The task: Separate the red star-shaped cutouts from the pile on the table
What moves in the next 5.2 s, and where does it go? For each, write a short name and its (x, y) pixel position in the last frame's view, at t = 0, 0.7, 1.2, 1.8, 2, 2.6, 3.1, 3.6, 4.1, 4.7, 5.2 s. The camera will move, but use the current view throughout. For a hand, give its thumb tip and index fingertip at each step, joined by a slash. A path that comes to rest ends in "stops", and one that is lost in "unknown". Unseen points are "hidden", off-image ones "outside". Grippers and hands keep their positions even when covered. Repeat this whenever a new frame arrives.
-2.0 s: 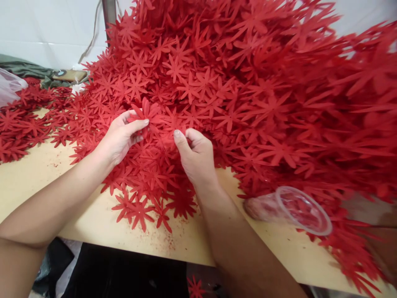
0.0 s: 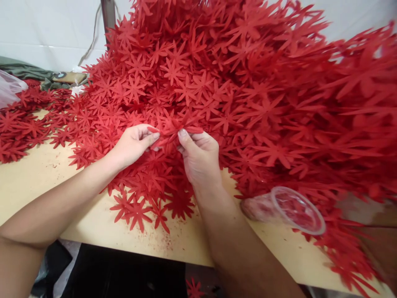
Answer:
stack of red star-shaped cutouts: (174, 129) (170, 134) (197, 123) (183, 128) (191, 126) (183, 127) (178, 130) (189, 126) (164, 135) (198, 130) (162, 139)
left hand: (166, 136)/(160, 139) (173, 145)/(175, 130) (166, 134)/(155, 137) (175, 142)/(163, 139) (168, 136)/(155, 140) (167, 142)/(162, 142) (162, 136)/(150, 145) (161, 138)/(152, 141) (159, 136)/(153, 140) (151, 135)/(145, 139) (160, 141)/(155, 136)
right hand: (176, 130)/(177, 132) (169, 137)/(167, 135) (192, 128)/(195, 130) (183, 130)/(186, 133) (190, 129)/(194, 130) (183, 130)/(186, 133) (177, 135)/(175, 136) (188, 129)/(190, 133) (164, 140)/(165, 144) (195, 130)/(196, 135) (163, 145)/(161, 145)

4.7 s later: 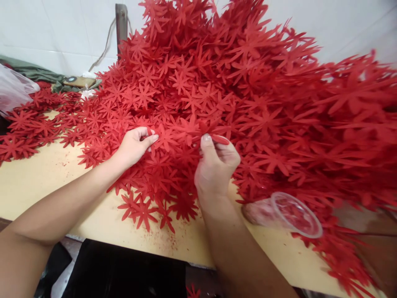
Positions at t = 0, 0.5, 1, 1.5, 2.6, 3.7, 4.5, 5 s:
stack of red star-shaped cutouts: (207, 135) (172, 142) (189, 136) (218, 131) (176, 141) (171, 145) (167, 131) (177, 142)
left hand: (160, 138)/(154, 141) (169, 144)/(164, 139) (162, 140)/(161, 140) (165, 143)/(157, 140) (182, 142)/(177, 141) (186, 149)/(175, 150) (162, 136)/(161, 127) (182, 148)/(171, 145)
right hand: (204, 135)/(203, 140) (174, 147)/(171, 147) (188, 140)/(188, 144) (216, 131)/(216, 136) (174, 146)/(177, 156) (175, 146)/(179, 166) (185, 137)/(187, 146) (190, 138)/(185, 159)

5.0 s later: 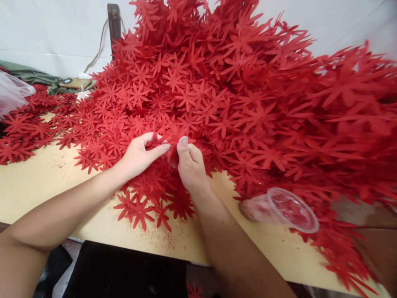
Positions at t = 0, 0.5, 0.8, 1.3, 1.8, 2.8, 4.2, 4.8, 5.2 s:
stack of red star-shaped cutouts: (170, 141) (161, 138) (158, 138) (165, 142) (186, 135) (175, 134) (158, 134) (170, 143) (158, 137)
single red star-shaped cutout: hidden (140, 117) (117, 140) (75, 183) stops
left hand: (174, 147)/(165, 144) (150, 126)/(152, 134) (156, 140)/(157, 142) (169, 137)/(157, 152) (167, 144)/(161, 145) (163, 137)/(164, 130) (152, 136)/(151, 134) (164, 137)/(160, 140) (155, 129)/(153, 134)
right hand: (181, 137)/(179, 158) (179, 134)/(178, 153) (181, 135)/(181, 133) (165, 144)/(163, 147) (189, 133)/(188, 139) (176, 137)/(179, 141) (210, 123)/(204, 145) (176, 138)/(177, 158) (174, 141)/(185, 124)

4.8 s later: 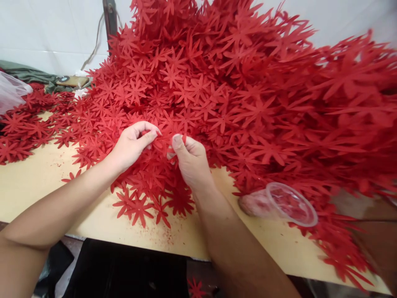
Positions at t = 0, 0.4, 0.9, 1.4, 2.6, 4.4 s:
stack of red star-shaped cutouts: (168, 139) (156, 134) (174, 136) (201, 128) hidden hidden
left hand: (161, 134)/(158, 137) (152, 126)/(150, 131) (170, 144)/(169, 138) (162, 135)/(155, 131) (131, 132)/(144, 120) (49, 104)/(52, 104)
right hand: (174, 135)/(175, 155) (171, 137)/(183, 120) (172, 136)/(169, 134) (196, 126)/(201, 127) (197, 132)/(205, 118) (184, 140)/(182, 136)

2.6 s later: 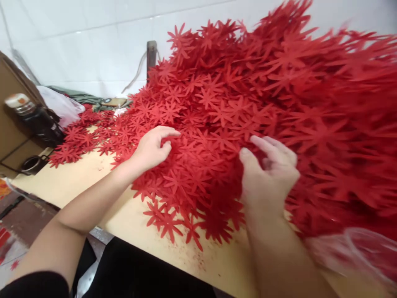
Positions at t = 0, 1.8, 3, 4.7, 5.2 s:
thick stack of red star-shaped cutouts: hidden (101, 119) (219, 190) hidden (251, 185)
left hand: (166, 145)/(180, 135) (98, 118)/(99, 117) (217, 185)/(207, 191) (222, 153)/(246, 134) unknown
right hand: (239, 151)/(250, 137) (223, 158)/(220, 153) (232, 161)/(207, 168) (342, 155)/(250, 119) (377, 165)/(243, 121)

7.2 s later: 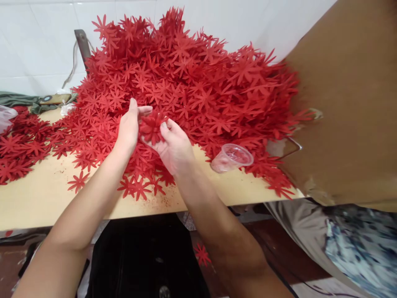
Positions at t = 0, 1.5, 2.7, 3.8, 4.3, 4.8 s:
thick stack of red star-shaped cutouts: (153, 127) (133, 137) (137, 139) (135, 146) (138, 139) (136, 135)
left hand: (140, 96)/(157, 112) (136, 135)/(133, 133) (133, 136)/(134, 135) (144, 138)/(140, 138) (144, 136)/(137, 140) (141, 134)/(133, 141)
right hand: (157, 122)/(153, 117) (223, 164)/(223, 162) (135, 143)/(130, 136) (155, 121)/(156, 127) (143, 129)/(146, 141) (143, 133)/(142, 126)

